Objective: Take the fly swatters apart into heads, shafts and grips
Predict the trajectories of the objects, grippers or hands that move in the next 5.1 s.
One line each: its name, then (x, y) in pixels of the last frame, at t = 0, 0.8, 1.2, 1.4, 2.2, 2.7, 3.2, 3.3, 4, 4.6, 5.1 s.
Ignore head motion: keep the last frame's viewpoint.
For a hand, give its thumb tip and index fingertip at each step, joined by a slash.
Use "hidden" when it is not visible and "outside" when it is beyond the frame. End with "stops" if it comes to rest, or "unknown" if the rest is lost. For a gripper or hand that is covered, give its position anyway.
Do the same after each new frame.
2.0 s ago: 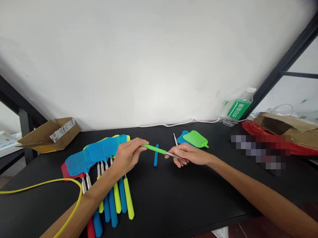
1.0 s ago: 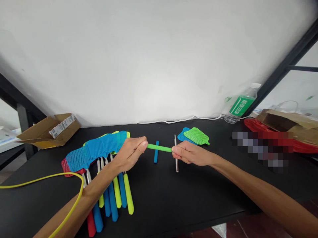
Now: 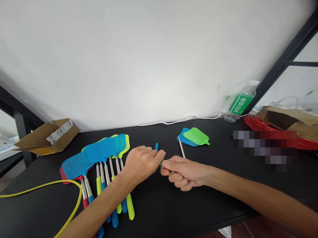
green grip: (161, 164) (151, 159) (139, 151) (138, 149) (145, 162) (145, 162) (145, 162) (145, 162) (145, 162) (150, 160) (152, 164)
metal shaft: hidden (160, 156) (177, 124) (185, 130) (197, 124) (199, 140) (187, 158) (186, 158) (184, 158) (171, 153) (177, 151)
blue grip: (157, 147) (157, 147) (157, 147) (157, 147) (157, 147) (157, 147) (152, 160) (151, 158) (142, 158) (148, 160) (149, 164)
green swatter head: (197, 137) (197, 137) (197, 137) (197, 137) (197, 137) (197, 137) (197, 137) (197, 137) (197, 137) (197, 137) (189, 140)
left hand: (159, 153)/(156, 160) (155, 156)/(147, 163) (146, 149)/(147, 142) (144, 148)/(146, 139) (162, 170)/(159, 145) (162, 175)/(160, 147) (162, 169)/(161, 150) (160, 161)/(159, 151) (145, 143)/(145, 140) (154, 155)/(156, 149) (157, 158)/(158, 152)
right hand: (161, 159)/(168, 173) (171, 152)/(163, 153) (181, 131)/(176, 130) (182, 130)/(183, 119) (196, 121)/(193, 125) (189, 125)/(189, 133) (175, 148)/(173, 147) (174, 149)/(171, 147) (176, 145)/(171, 135) (172, 151)/(167, 145) (183, 142)/(180, 134)

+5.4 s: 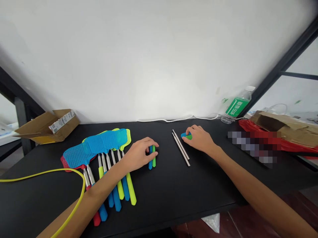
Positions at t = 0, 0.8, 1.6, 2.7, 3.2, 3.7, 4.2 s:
metal shaft: (181, 145) (175, 150) (172, 150) (170, 149) stops
metal shaft: (181, 149) (174, 154) (169, 155) (167, 155) (167, 149) stops
green swatter head: (190, 137) (199, 141) stops
right hand: (185, 137)/(186, 135) (173, 152)/(168, 141) (172, 155)/(167, 154) (169, 182)/(163, 157) (169, 168)/(165, 159) stops

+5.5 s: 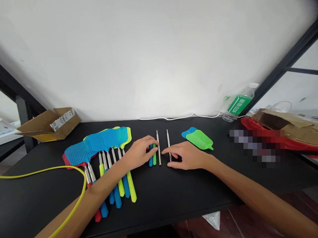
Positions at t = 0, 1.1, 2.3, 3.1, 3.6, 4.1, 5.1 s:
metal shaft: (158, 147) (161, 144) (166, 143) (162, 143) (161, 144) (165, 145) (165, 145)

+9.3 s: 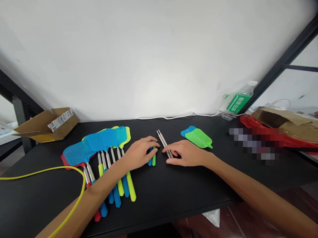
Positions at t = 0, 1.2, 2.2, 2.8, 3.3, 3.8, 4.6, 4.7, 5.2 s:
blue swatter head with metal shaft: (111, 138) (111, 138) (115, 137) (112, 137) (134, 138) (155, 137) (212, 122) (213, 126) (215, 134)
blue grip: hidden hidden (125, 182) (132, 191) (185, 182) (205, 199) (163, 132) (163, 133) (162, 136)
left hand: (157, 149)/(160, 147) (159, 149)/(161, 147) (128, 134)/(122, 126) (120, 119)/(116, 121) (130, 118)/(129, 126) (141, 124)/(141, 123) (152, 136)/(152, 135) (152, 136)/(152, 137) (153, 138)/(153, 137)
right hand: (167, 162)/(164, 154) (170, 152)/(165, 145) (171, 147)/(166, 142) (171, 147)/(166, 143) (173, 153)/(163, 163) (175, 170)/(174, 171) (186, 124)/(181, 128) (185, 124)/(180, 130) (179, 129)/(179, 145)

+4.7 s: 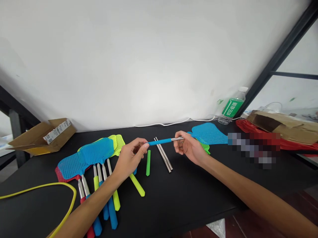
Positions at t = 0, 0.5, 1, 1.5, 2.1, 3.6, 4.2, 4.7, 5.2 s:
blue swatter head with metal shaft: (206, 134) (208, 142) (209, 142) (219, 151) (216, 147) (220, 148) (218, 149) (225, 146) (174, 122)
blue grip: (159, 141) (159, 145) (160, 147) (158, 148) (157, 145) (140, 149) (141, 161) (142, 165) (142, 165)
left hand: (149, 145)/(149, 146) (149, 147)/(149, 146) (148, 147)/(144, 157) (146, 141)/(136, 157) (148, 145)/(148, 149) (142, 152)/(143, 149) (149, 165)/(147, 157) (148, 163)/(147, 154) (145, 153)/(147, 147)
right hand: (181, 132)/(176, 138) (176, 137)/(175, 153) (176, 138)/(175, 155) (179, 143)/(172, 157) (179, 140)/(173, 155) (186, 129)/(179, 133) (184, 131)/(177, 135) (190, 129)/(182, 132) (181, 134)/(178, 140)

